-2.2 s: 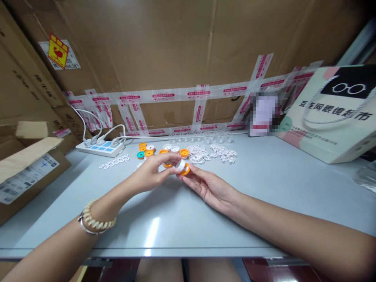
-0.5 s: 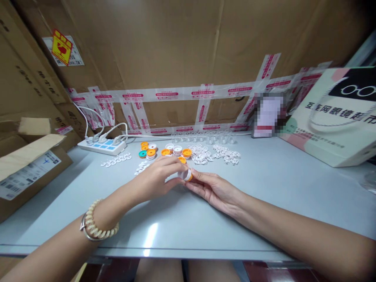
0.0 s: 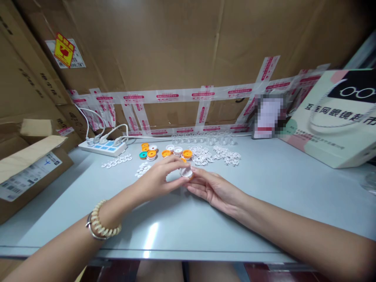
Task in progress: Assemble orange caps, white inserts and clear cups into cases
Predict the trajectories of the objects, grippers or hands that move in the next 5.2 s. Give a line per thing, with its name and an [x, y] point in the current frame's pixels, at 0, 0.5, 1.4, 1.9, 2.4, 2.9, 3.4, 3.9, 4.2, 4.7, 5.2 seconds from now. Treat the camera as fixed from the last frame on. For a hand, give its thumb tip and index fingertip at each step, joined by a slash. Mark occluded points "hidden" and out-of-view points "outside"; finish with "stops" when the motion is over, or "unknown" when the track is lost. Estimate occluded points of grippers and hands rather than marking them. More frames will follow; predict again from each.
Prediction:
orange cap with white collar: [187, 173] [191, 168] [186, 170] [184, 174] [181, 187] stops
white lens holder insert: hidden hidden hidden hidden hidden hidden hidden [182, 160] [175, 152] stops
left hand: [187, 179]/[194, 169] [187, 176]/[192, 163] [184, 179]/[193, 164] [184, 181]/[190, 171] [178, 194]/[185, 191] [183, 196]/[189, 181] [187, 200]/[190, 176] [180, 164]/[184, 154] [175, 156]/[174, 152] [174, 156]/[173, 152] [175, 156]/[176, 154]
right hand: [190, 167]/[186, 170] [193, 163]/[189, 169] [191, 168]/[186, 168] [189, 172]/[184, 173] [191, 177]/[198, 184] [220, 153]/[217, 151] [219, 152]/[217, 154] [183, 156]/[180, 159] [190, 142]/[189, 145] [204, 159]/[199, 160] [195, 150]/[193, 146]

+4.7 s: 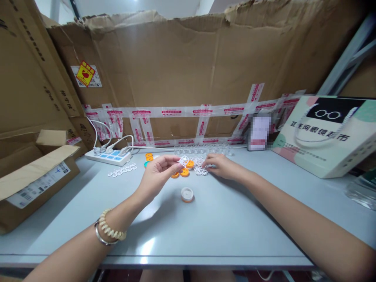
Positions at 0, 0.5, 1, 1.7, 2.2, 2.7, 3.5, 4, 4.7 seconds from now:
white lens holder insert: [184, 161] [185, 162] [187, 169] [188, 171] [189, 172] [188, 172] [191, 173] [186, 167] [186, 169]
small white perforated cover: hidden [199, 158] [195, 169] [192, 171] [191, 172] [190, 172] [192, 173] [187, 167] [187, 169]
left hand: [183, 165]/[180, 161] [184, 165]/[183, 163] [187, 168]/[188, 169] [188, 171]/[188, 171] [188, 172]/[189, 173] [187, 171]/[188, 171] [190, 173]/[188, 173] [185, 168]/[181, 167] [185, 170]/[182, 169]
right hand: [206, 168]/[202, 170] [199, 160]/[197, 156] [193, 175]/[186, 168] [192, 176]/[185, 167] [189, 177]/[182, 170] [191, 176]/[183, 169] [190, 176]/[192, 175] [206, 159]/[206, 158] [202, 171]/[202, 171]

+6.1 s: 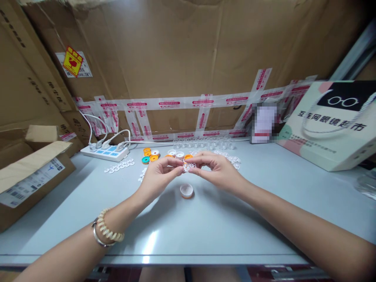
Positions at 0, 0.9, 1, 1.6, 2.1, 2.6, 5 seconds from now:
white lens holder insert: [187, 167] [187, 167] [188, 167] [190, 170] [191, 175] [187, 165] outside
small white perforated cover: [191, 167] [189, 167] [189, 167] [192, 169] [192, 175] [187, 165] hidden
left hand: [186, 169]/[184, 165] [187, 167]/[183, 161] [187, 168]/[183, 161] [188, 173]/[186, 166] [190, 176]/[191, 175] [186, 167]/[185, 167] [178, 265]/[188, 265]
right hand: [189, 170]/[183, 163] [187, 171]/[182, 164] [188, 171]/[182, 164] [186, 175]/[187, 169] [190, 178]/[195, 171] [186, 170]/[187, 165] [187, 184]/[185, 176]

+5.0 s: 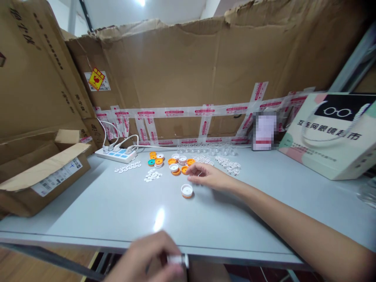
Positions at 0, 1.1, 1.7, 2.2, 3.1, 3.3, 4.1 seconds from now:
orange cap with white collar: [187, 191] [186, 181] [186, 183] stops
white lens holder insert: [178, 260] [185, 174] [185, 177] [185, 177] [185, 179] stops
left hand: [175, 244]/[183, 246] [186, 176]/[186, 174] [185, 180]/[188, 177] [185, 178]/[187, 179] [187, 183]/[190, 177] [186, 189]/[188, 174] [188, 192]/[182, 184]
right hand: [186, 182]/[186, 176] [185, 187]/[185, 181] [184, 189]/[183, 182] [184, 189]/[182, 182] [184, 191]/[183, 183] [192, 192]/[187, 171] [207, 149]/[207, 146]

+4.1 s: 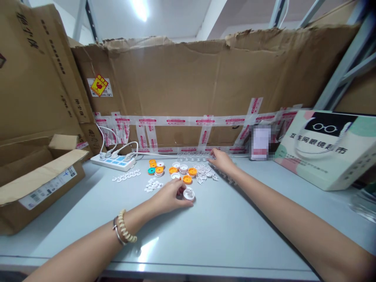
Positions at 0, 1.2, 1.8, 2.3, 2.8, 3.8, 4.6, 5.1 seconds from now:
orange cap with white collar: [189, 195] [188, 195] [189, 186] [191, 184] [188, 183] [195, 192] [198, 191] [194, 184]
white lens holder insert: [189, 192] [188, 191] [190, 182] [197, 174] [197, 178] [200, 183] [199, 182] [196, 174]
clear plastic cup: [211, 154] [189, 189] [191, 179] [198, 173] [199, 178] [201, 183] [200, 180] [196, 172]
left hand: [193, 204]/[187, 195] [193, 202]/[187, 193] [195, 191]/[192, 186] [195, 184]/[197, 181] [195, 191]/[195, 178] [197, 189]/[199, 198] [198, 188]/[203, 188] [191, 180]/[199, 184]
right hand: [209, 158]/[209, 155] [190, 193]/[185, 190] [192, 181]/[192, 178] [204, 178]/[202, 166] [200, 184]/[196, 172] [203, 185]/[189, 180] [197, 174]/[198, 186] [195, 195]/[198, 163]

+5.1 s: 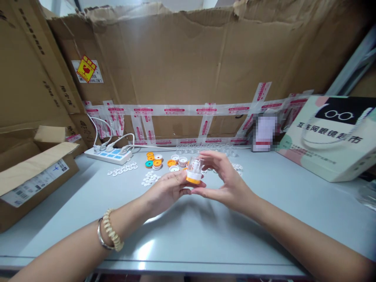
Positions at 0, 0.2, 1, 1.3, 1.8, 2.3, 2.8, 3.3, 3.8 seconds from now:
orange cap with white collar: [194, 179] [195, 179] [195, 181] [196, 184] [198, 184] [194, 184] [194, 180] [193, 176] [187, 170]
white lens holder insert: [196, 167] [196, 167] [196, 171] [201, 173] [199, 176] [195, 176] [195, 172] [194, 167] [185, 160]
clear plastic cup: [196, 165] [196, 165] [197, 170] [202, 171] [200, 174] [195, 173] [195, 170] [194, 166] [184, 160]
left hand: [190, 174]/[199, 178] [190, 175]/[200, 178] [201, 190]/[197, 174] [201, 193]/[206, 170] [204, 193]/[205, 178] [204, 192]/[194, 180] [200, 185]/[201, 173] [198, 179]/[200, 171] [189, 171]/[189, 164]
right hand: [195, 190]/[199, 155] [196, 185]/[192, 159] [201, 183]/[197, 163] [202, 186]/[201, 167] [202, 185]/[196, 171] [198, 189]/[193, 168] [204, 186]/[192, 167] [200, 174]/[198, 158] [193, 176]/[196, 170]

